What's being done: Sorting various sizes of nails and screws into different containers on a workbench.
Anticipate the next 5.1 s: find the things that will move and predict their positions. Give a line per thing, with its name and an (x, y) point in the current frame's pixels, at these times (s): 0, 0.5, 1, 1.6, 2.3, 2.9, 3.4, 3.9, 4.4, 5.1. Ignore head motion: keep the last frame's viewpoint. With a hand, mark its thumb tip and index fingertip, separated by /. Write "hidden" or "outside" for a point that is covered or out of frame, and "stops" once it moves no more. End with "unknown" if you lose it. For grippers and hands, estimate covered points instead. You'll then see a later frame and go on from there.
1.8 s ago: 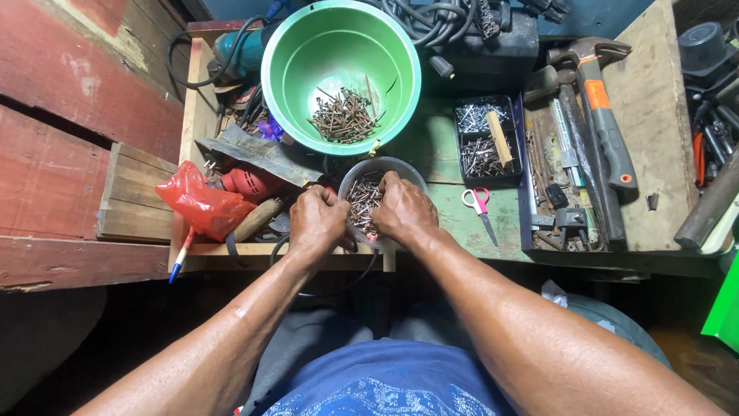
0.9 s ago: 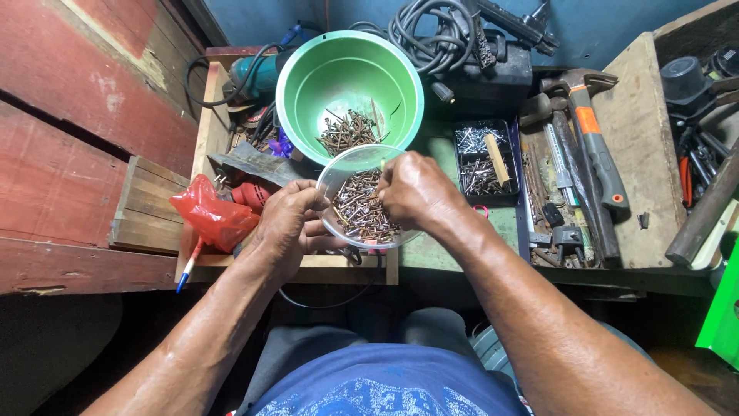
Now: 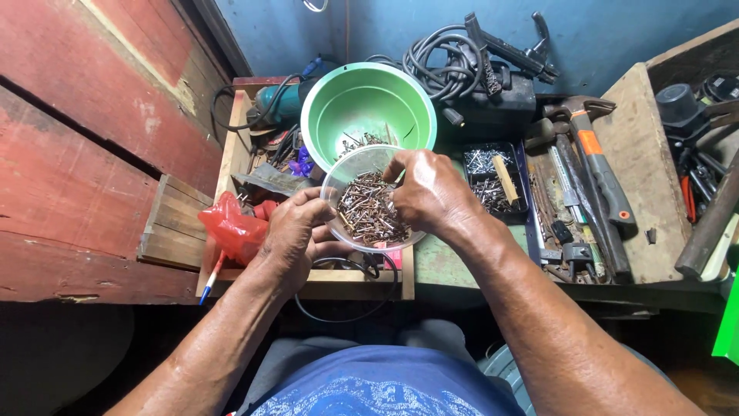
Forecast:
clear plastic tub of nails: (373, 199) (373, 196) (378, 195) (373, 194) (368, 203) (359, 194) (362, 192) (365, 194) (367, 191) (369, 184)
left hand: (329, 206)/(336, 193) (328, 205)/(333, 192) (332, 201)/(336, 190) (330, 208)/(336, 192) (319, 216)/(324, 203) (313, 210)/(320, 199) (317, 203)/(322, 196) (319, 206)/(323, 193) (322, 206)/(328, 192) (323, 203)/(327, 186)
right hand: (401, 198)/(392, 180) (396, 184)/(388, 170) (377, 211)/(377, 188) (414, 176)/(410, 187) (369, 153)/(369, 160) (352, 152)/(350, 150) (361, 192)/(357, 184) (341, 218)/(346, 175) (377, 187)/(363, 183) (356, 220)/(352, 222)

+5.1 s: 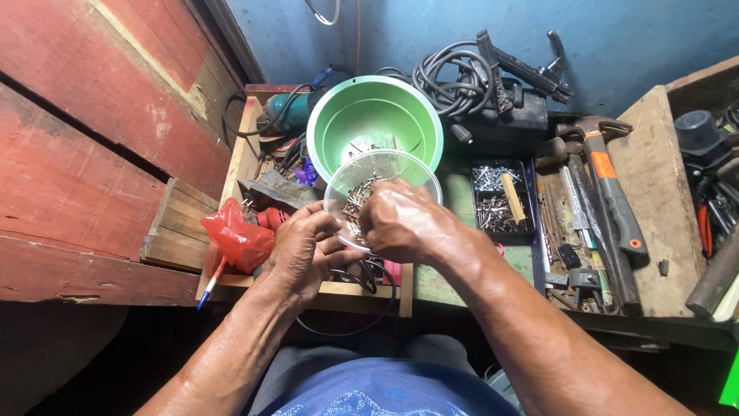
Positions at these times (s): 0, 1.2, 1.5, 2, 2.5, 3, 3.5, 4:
right hand: (368, 239)/(364, 240) (384, 234)/(388, 233) (378, 227)/(370, 222) (375, 227)/(382, 222) (399, 201)/(383, 204) (403, 181)/(382, 181) (396, 181)/(389, 174) (395, 183)/(388, 175)

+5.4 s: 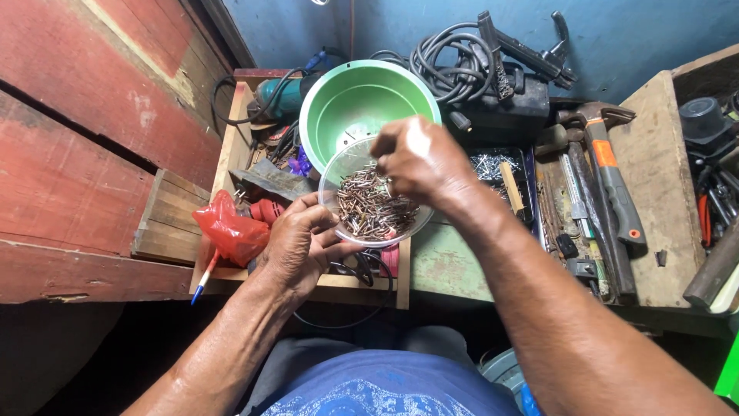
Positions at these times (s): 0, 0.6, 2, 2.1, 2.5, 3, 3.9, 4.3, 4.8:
right hand: (384, 162)/(371, 155) (380, 196)/(361, 185) (405, 181)/(382, 163) (403, 180)/(382, 162) (376, 178)/(376, 176) (368, 159)/(364, 161) (379, 185)/(380, 183) (368, 186)/(370, 180) (386, 185)/(378, 178)

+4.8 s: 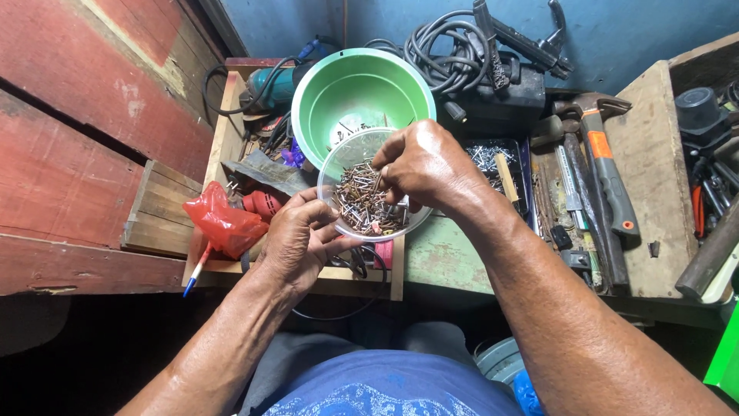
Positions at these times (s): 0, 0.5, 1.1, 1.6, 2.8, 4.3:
right hand: (385, 175)/(376, 167) (377, 168)/(368, 164) (389, 174)/(378, 168) (411, 183)/(400, 188) (376, 187)/(375, 184) (382, 203)/(367, 201)

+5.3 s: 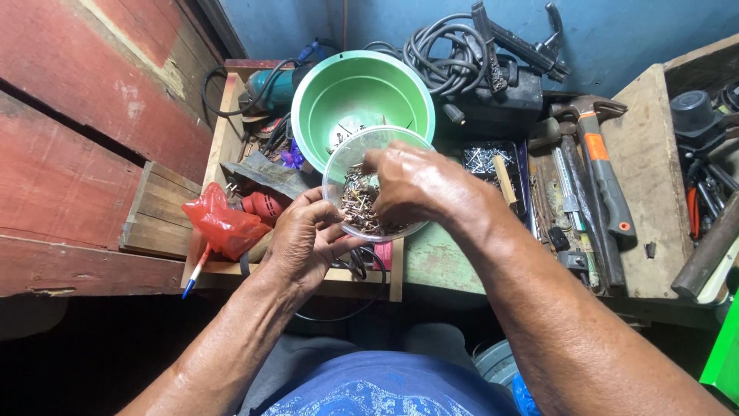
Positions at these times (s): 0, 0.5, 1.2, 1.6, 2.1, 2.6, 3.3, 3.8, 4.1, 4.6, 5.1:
clear plastic tub of nails: (380, 184) (386, 186) (385, 178) (386, 176) (390, 175) (394, 176) (393, 181) (393, 184) (394, 193) (376, 203) (452, 171)
left hand: (338, 212)/(338, 187) (339, 210)/(340, 188) (339, 203)/(339, 182) (340, 200)/(340, 178) (347, 198)/(344, 178) (344, 198)/(346, 178) (343, 204)/(345, 184) (345, 207)/(345, 184) (348, 218)/(349, 194) (329, 224)/(336, 203) (327, 140)/(329, 143)
right hand: (384, 210)/(367, 169) (355, 213)/(370, 173) (403, 165)/(385, 146) (411, 159)/(398, 144) (399, 166)/(392, 173) (364, 206)/(364, 179) (367, 190)/(370, 174) (370, 186)/(370, 183) (355, 197)/(360, 185) (413, 196)/(407, 182) (490, 187)/(483, 173)

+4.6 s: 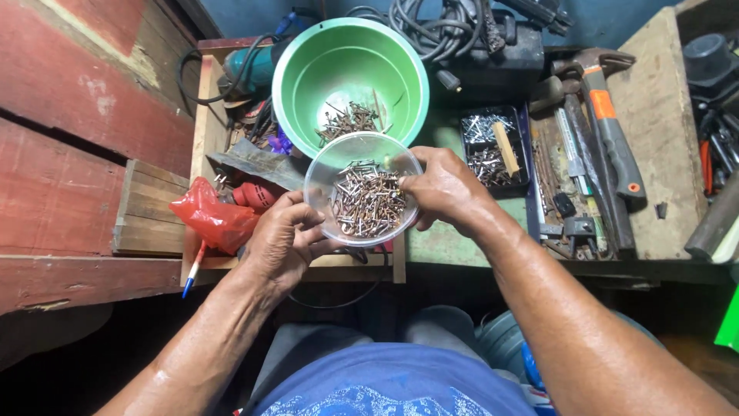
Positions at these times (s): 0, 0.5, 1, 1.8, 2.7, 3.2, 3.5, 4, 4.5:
clear plastic tub of nails: (363, 190) (440, 151) (425, 143) hidden hidden hidden hidden hidden hidden
green plastic basin: (350, 91) (344, 96) (297, 23) (312, 90) (378, 144) (382, 169) (382, 165) (392, 175) (384, 178)
left hand: (316, 215)/(322, 193) (309, 128)/(312, 131) (261, 97)/(257, 86) (275, 168)/(272, 151) (323, 200)/(325, 190) (326, 222)/(331, 207) (328, 218)/(333, 209) (334, 222)/(341, 211) (328, 227)/(332, 216)
right hand: (401, 180)/(394, 166) (480, 165)/(472, 150) (454, 162)/(452, 152) (419, 118)/(429, 119) (397, 141)/(392, 134) (365, 170)/(375, 162) (365, 128)/(366, 124) (358, 201)/(369, 193) (365, 146)/(364, 153)

